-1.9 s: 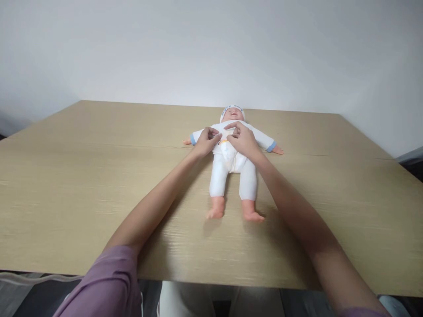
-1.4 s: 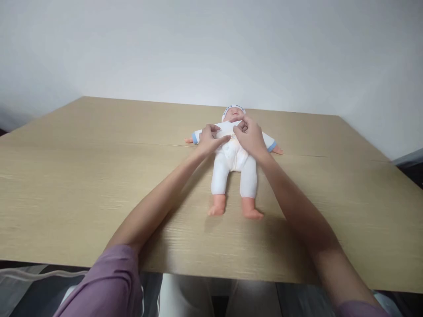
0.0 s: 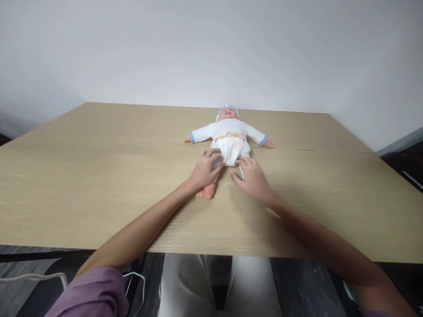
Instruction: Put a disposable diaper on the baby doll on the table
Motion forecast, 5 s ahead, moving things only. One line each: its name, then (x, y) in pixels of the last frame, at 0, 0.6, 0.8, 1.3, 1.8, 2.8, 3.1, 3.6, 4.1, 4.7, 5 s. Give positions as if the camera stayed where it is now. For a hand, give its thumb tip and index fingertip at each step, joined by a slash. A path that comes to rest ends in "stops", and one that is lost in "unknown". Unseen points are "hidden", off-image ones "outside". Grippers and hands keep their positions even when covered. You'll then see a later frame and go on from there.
baby doll in white outfit: (229, 140) (229, 140) (228, 140) (228, 140) (228, 140) (228, 143) (226, 148) stops
white disposable diaper: (231, 149) (230, 150) (229, 150) (229, 151) (229, 151) (227, 154) (225, 161) stops
left hand: (224, 163)/(224, 164) (225, 161)/(220, 156) (225, 159)/(214, 152) (226, 159)/(220, 159) (226, 158)/(220, 159) (221, 155)/(215, 162) unknown
right hand: (232, 172)/(233, 166) (231, 169)/(235, 163) (235, 167)/(237, 160) (234, 169)/(234, 163) (235, 164)/(242, 157) (236, 163)/(237, 166) (233, 171)/(237, 176) (239, 168)/(241, 170) (244, 164)/(246, 164) (247, 145)/(249, 133) (248, 145)/(251, 140)

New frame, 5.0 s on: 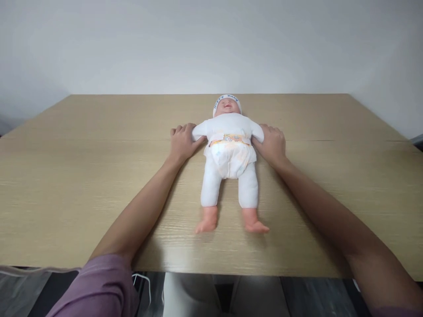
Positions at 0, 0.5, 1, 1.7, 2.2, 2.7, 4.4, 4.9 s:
baby doll in white outfit: (229, 144) (245, 151) outside outside outside outside outside outside
white disposable diaper: (231, 158) (253, 170) outside outside outside outside outside outside
left hand: (206, 137)/(197, 131) (207, 147)/(195, 141) outside outside outside outside outside outside
right hand: (254, 137)/(257, 130) (268, 137)/(268, 129) outside/(292, 312) outside outside outside outside unknown

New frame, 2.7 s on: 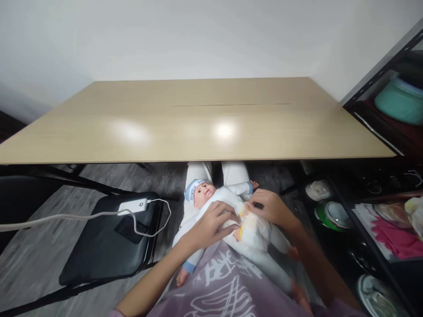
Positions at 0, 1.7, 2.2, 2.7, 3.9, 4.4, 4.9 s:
baby doll in white outfit: (235, 224) (237, 224) (229, 222) (225, 228) stops
white disposable diaper: (254, 230) (283, 253) (265, 222) (251, 198) hidden hidden (245, 196)
left hand: (237, 228)/(239, 223) (269, 227)/(271, 210) (263, 226)/(266, 208) (263, 246)/(265, 226) (260, 253)/(263, 230) stops
right hand: (248, 201)/(252, 208) (263, 239)/(267, 245) unknown

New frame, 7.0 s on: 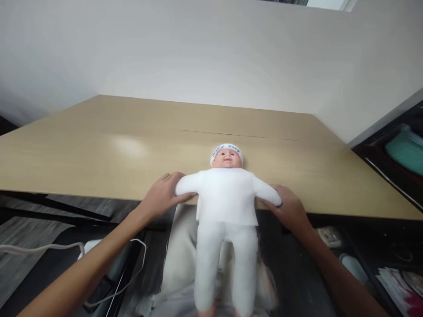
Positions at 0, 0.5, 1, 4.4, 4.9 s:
baby doll in white outfit: (227, 211) (226, 172) (225, 146) (224, 126) (224, 126)
white disposable diaper: (262, 280) (262, 280) (262, 280) (245, 252) (240, 257)
left hand: (195, 193)/(186, 181) (200, 165)/(192, 159) (203, 141)/(194, 131) (244, 236)/(238, 237) (227, 241)/(226, 224)
right hand: (263, 197)/(267, 191) (257, 171)/(258, 167) (250, 146)/(251, 143) (253, 232)/(253, 233) (246, 245)/(246, 237)

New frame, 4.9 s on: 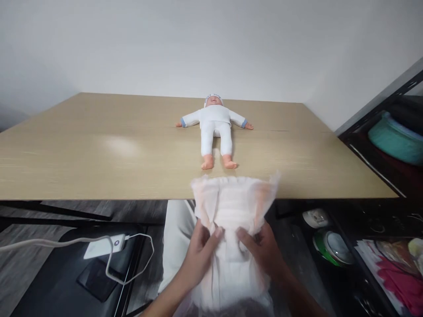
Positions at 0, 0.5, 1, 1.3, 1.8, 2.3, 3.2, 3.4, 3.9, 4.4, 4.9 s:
baby doll in white outfit: (215, 122) (215, 122) (215, 122) (215, 122) (215, 122) (214, 120) (209, 115) (208, 116) (210, 118) stops
white disposable diaper: (231, 242) (220, 220) (218, 211) (216, 200) (215, 202) (219, 203) (214, 152) stops
left hand: (220, 230)/(219, 215) (214, 208)/(211, 201) (213, 218)/(212, 210) (189, 182)/(194, 175) (212, 158)/(229, 158) (229, 150)/(233, 146) (224, 115)/(225, 103) (224, 115)/(225, 105) (219, 140)/(222, 127) (193, 160)/(201, 149) (192, 153)/(202, 152)
right hand: (237, 232)/(238, 225) (231, 204)/(238, 209) (208, 199)/(206, 179) (206, 195)/(205, 176) (206, 195)/(205, 177) (206, 190)/(205, 172) (203, 132)/(204, 132) (211, 137)/(209, 135) (219, 139)/(222, 121) (234, 150)/(224, 152) (236, 147)/(225, 150)

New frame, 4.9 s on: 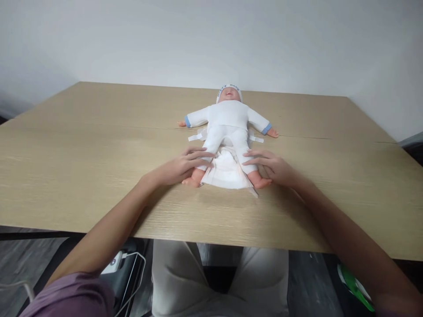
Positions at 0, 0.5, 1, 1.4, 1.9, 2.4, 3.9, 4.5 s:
white disposable diaper: (226, 164) (227, 164) (232, 134) (229, 137) (226, 155) (225, 156) (228, 157) (225, 162)
left hand: (200, 171)/(214, 169) (217, 188)/(217, 167) (219, 116)/(215, 122) (218, 117)/(218, 119) (208, 135)/(207, 138) (206, 146)/(204, 139) (230, 135)/(229, 132) (252, 158)/(250, 145)
right hand: (261, 164)/(245, 167) (239, 185)/(233, 163) (247, 122)/(244, 128) (241, 123)/(238, 126) (255, 147)/(259, 146) (252, 161)/(244, 145) (260, 161)/(270, 164) (261, 153)/(269, 153)

